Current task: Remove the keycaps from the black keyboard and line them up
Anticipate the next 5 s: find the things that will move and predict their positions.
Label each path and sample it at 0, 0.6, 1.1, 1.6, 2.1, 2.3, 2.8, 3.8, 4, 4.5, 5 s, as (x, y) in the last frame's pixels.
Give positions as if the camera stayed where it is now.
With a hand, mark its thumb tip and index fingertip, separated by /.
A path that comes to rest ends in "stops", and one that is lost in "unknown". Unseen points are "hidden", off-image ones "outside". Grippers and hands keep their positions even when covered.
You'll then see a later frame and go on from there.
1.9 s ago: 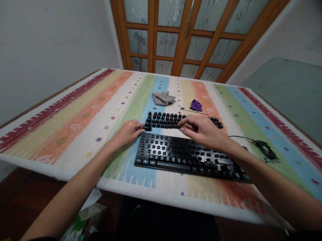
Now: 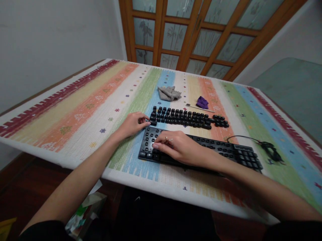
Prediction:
black and metal keycap puller: (166, 141) (165, 134) (160, 143) (161, 137) (159, 149) (159, 141) (162, 141) (162, 148) stops
left hand: (150, 124)/(149, 122) (150, 123)/(149, 121) (150, 124)/(149, 121) (147, 131)/(147, 129) (147, 144)/(149, 135) (147, 144)/(149, 136) (147, 145)/(149, 137) stops
right hand: (154, 145)/(155, 150) (154, 140)/(157, 146) (152, 150)/(156, 152) (153, 142)/(159, 148) (152, 151)/(156, 154) (153, 147)/(156, 151) (154, 147)/(155, 151) (157, 153)/(156, 158) (154, 154)/(156, 157) stops

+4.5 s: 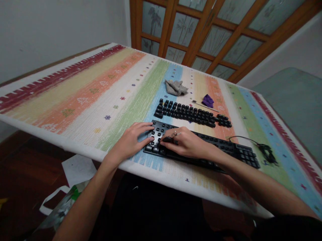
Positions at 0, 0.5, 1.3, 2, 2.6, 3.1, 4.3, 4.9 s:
black and metal keycap puller: (169, 139) (168, 140) (168, 133) (175, 121) (186, 121) (200, 133) (207, 142) (219, 140)
small black keycap: hidden hidden hidden (162, 137) (168, 130) (174, 129) (167, 116) (168, 112)
left hand: (153, 138)/(156, 130) (153, 138)/(156, 129) (153, 138)/(155, 130) (154, 137)/(156, 129) (171, 135)/(169, 128) (179, 134)/(179, 124) (172, 119)/(170, 118) (168, 117)/(172, 109)
right hand: (162, 143)/(163, 149) (161, 145)/(161, 148) (160, 140)/(169, 145) (165, 125)/(171, 130) (174, 128)/(172, 131) (185, 135)/(181, 137) (191, 151)/(185, 150) (202, 146)/(196, 146)

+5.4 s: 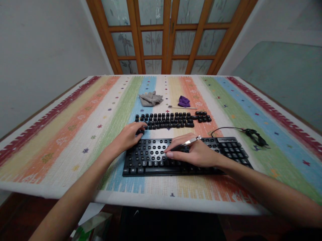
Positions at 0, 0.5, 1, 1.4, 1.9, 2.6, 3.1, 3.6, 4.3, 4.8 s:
black and metal keycap puller: (183, 145) (178, 146) (163, 151) (154, 151) (145, 155) (152, 134) (155, 139) (166, 137) (161, 152) (154, 162)
small black keycap: hidden hidden hidden hidden hidden (144, 154) (141, 154) (148, 150) (146, 131) hidden
left hand: (140, 134)/(147, 128) (141, 132)/(146, 127) (130, 144)/(131, 140) (125, 156)/(128, 153) (127, 157)/(130, 155) (126, 157)/(129, 154) (142, 157)/(142, 149) (148, 154)/(150, 149) (147, 133)/(148, 131) (148, 133)/(148, 130)
right hand: (167, 156)/(165, 156) (164, 157)/(162, 157) (153, 161)/(152, 162) (138, 162)/(149, 165) (131, 166)/(146, 168) (142, 137)/(148, 146) (140, 145)/(148, 152) (151, 140)/(157, 149) (145, 161)/(157, 166) (139, 168)/(154, 170)

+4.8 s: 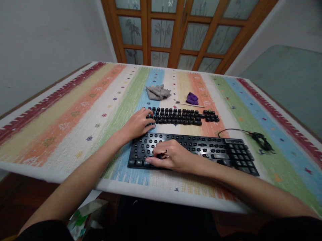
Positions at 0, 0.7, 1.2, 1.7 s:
black and metal keycap puller: (162, 155) (160, 141) (165, 134) (179, 126)
small black keycap: hidden (155, 156) (158, 151) (159, 140)
left hand: (154, 126)/(154, 124) (152, 126)/(152, 126) (153, 125)/(154, 123) (160, 145)/(160, 138)
right hand: (147, 161)/(161, 164) (148, 147)/(163, 153) (153, 138)/(158, 149) (164, 127)/(167, 139)

